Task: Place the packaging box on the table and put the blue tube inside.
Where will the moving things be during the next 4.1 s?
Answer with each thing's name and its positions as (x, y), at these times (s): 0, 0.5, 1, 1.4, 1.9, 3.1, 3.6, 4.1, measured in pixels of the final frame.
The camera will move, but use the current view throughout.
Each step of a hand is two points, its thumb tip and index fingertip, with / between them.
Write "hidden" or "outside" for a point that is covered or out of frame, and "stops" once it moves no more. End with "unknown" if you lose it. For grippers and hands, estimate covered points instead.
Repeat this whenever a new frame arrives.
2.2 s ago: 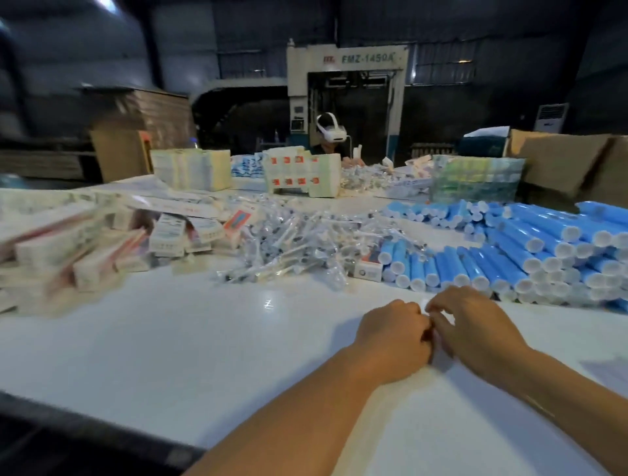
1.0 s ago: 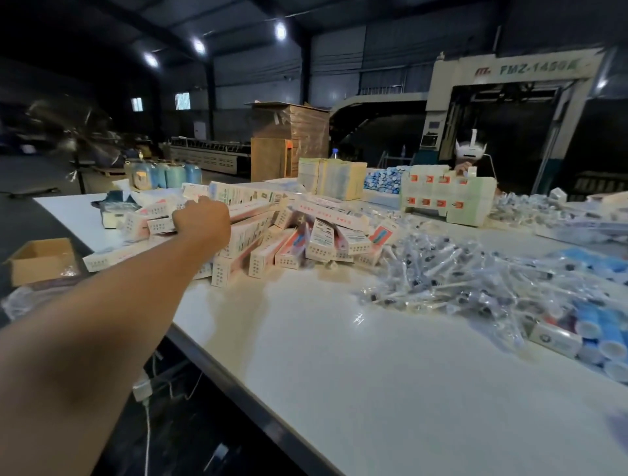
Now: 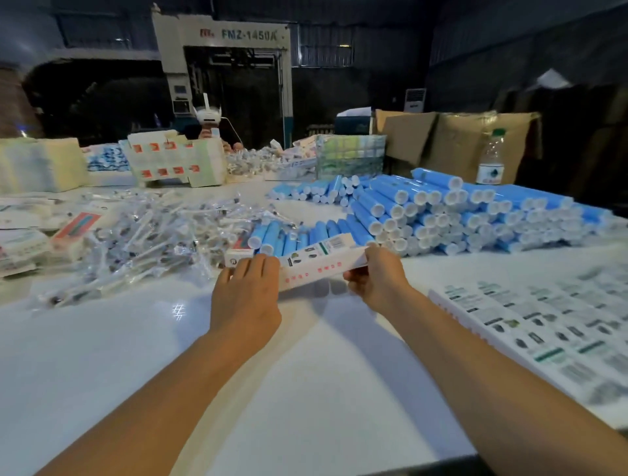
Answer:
white printed packaging box: (297, 268) (271, 293) (274, 301) (274, 300) (276, 290) hidden hidden (277, 298)
blue tube with white cap: hidden (315, 242) (315, 242) (309, 221) (357, 247) hidden hidden hidden
transparent tube in clear wrapper: hidden hidden hidden hidden hidden (72, 287) (72, 288) (260, 194)
left hand: (267, 287)/(275, 262) (303, 289)/(282, 251) (313, 294)/(296, 270) (310, 291)/(295, 258) (313, 289)/(291, 254) unknown
right hand: (364, 260)/(354, 256) (349, 250)/(347, 261) (314, 232)/(312, 238) (317, 222)/(323, 220) (366, 239)/(380, 231) (117, 265)/(126, 271) (104, 284)/(105, 274) (259, 188)/(257, 169)

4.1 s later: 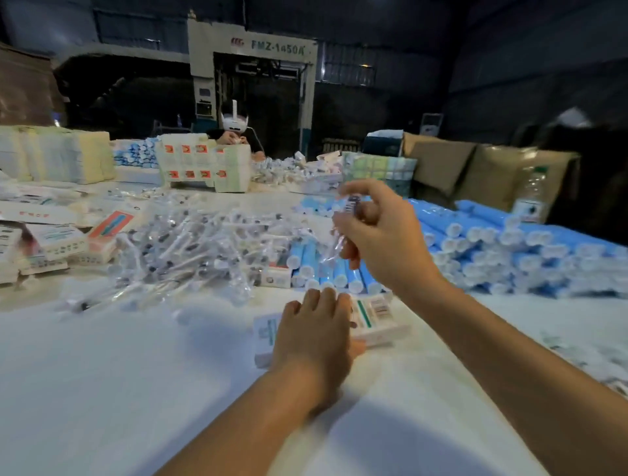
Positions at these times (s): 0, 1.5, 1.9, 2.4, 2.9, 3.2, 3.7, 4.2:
left hand: (362, 332)/(346, 291) (379, 324)/(355, 275) (385, 327)/(359, 275) (378, 328)/(355, 280) (388, 329)/(368, 281) (370, 337)/(349, 286) (358, 353)/(345, 298) (361, 348)/(350, 295)
right hand: (334, 213)/(336, 194) (393, 300)/(414, 263) (396, 299)/(389, 299) (390, 302)/(383, 299) (391, 301)/(386, 297) (403, 294)/(389, 300) (400, 304)/(388, 313) (407, 308)/(397, 323)

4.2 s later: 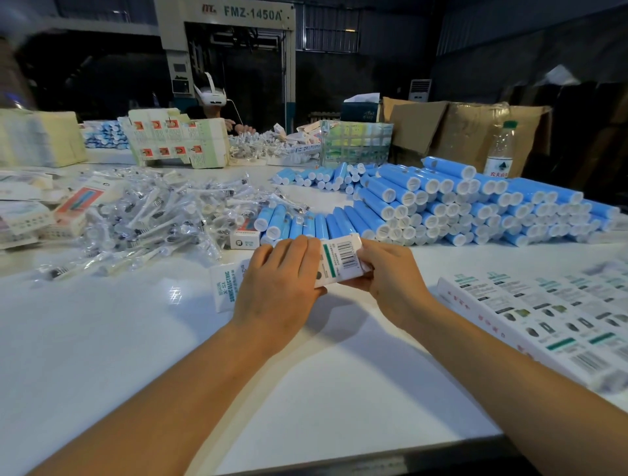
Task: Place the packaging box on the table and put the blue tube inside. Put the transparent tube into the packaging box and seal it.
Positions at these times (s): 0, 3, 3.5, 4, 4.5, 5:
white printed packaging box: (289, 272) hidden hidden hidden (521, 326) (521, 326)
white printed packaging box: hidden outside outside (152, 257) (301, 256) (294, 271)

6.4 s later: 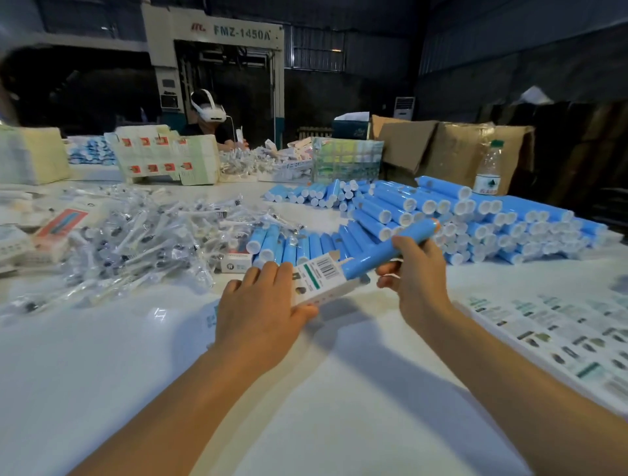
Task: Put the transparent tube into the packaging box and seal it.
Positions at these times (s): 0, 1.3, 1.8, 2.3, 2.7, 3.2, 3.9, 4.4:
transparent tube in clear wrapper: (54, 297) (54, 297) (168, 251) (295, 199) (358, 263) hidden hidden hidden
right hand: (390, 240)/(393, 240) (36, 296)/(27, 290) (68, 304)/(27, 285) (308, 183)/(309, 184) (378, 248)/(387, 240) (347, 247)/(336, 259) (344, 277)/(346, 250) (348, 280)/(334, 280)

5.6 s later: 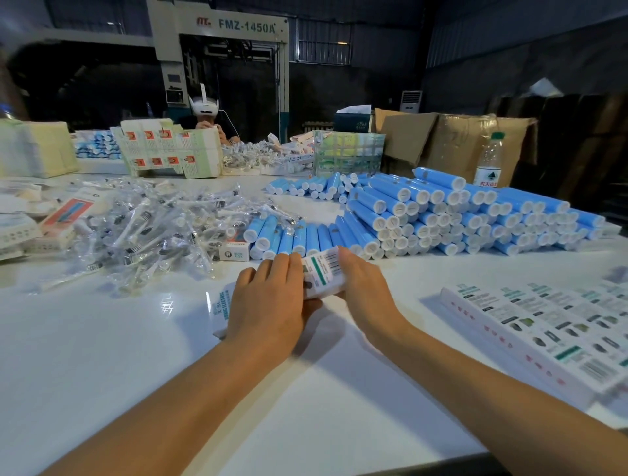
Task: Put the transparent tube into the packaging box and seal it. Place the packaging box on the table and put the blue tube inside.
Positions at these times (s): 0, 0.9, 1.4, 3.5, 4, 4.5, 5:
white printed packaging box: (280, 287) (281, 288) (278, 287) (544, 328) hidden hidden hidden
left hand: (321, 282)/(298, 238) (302, 321)/(281, 269) (300, 314)/(277, 270) (314, 306)/(308, 289) (301, 298)/(297, 302) unknown
right hand: (336, 249)/(318, 266) (344, 270)/(320, 264) (337, 262)/(336, 271) (509, 298)/(507, 279) (311, 292)/(314, 306) unknown

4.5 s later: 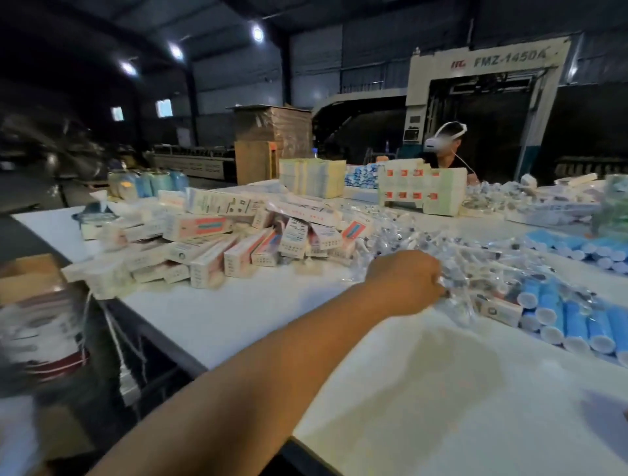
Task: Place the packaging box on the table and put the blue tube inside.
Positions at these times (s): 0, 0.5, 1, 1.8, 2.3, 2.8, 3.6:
white printed packaging box: (248, 251) hidden hidden (597, 381) (571, 390) (564, 379) (592, 379)

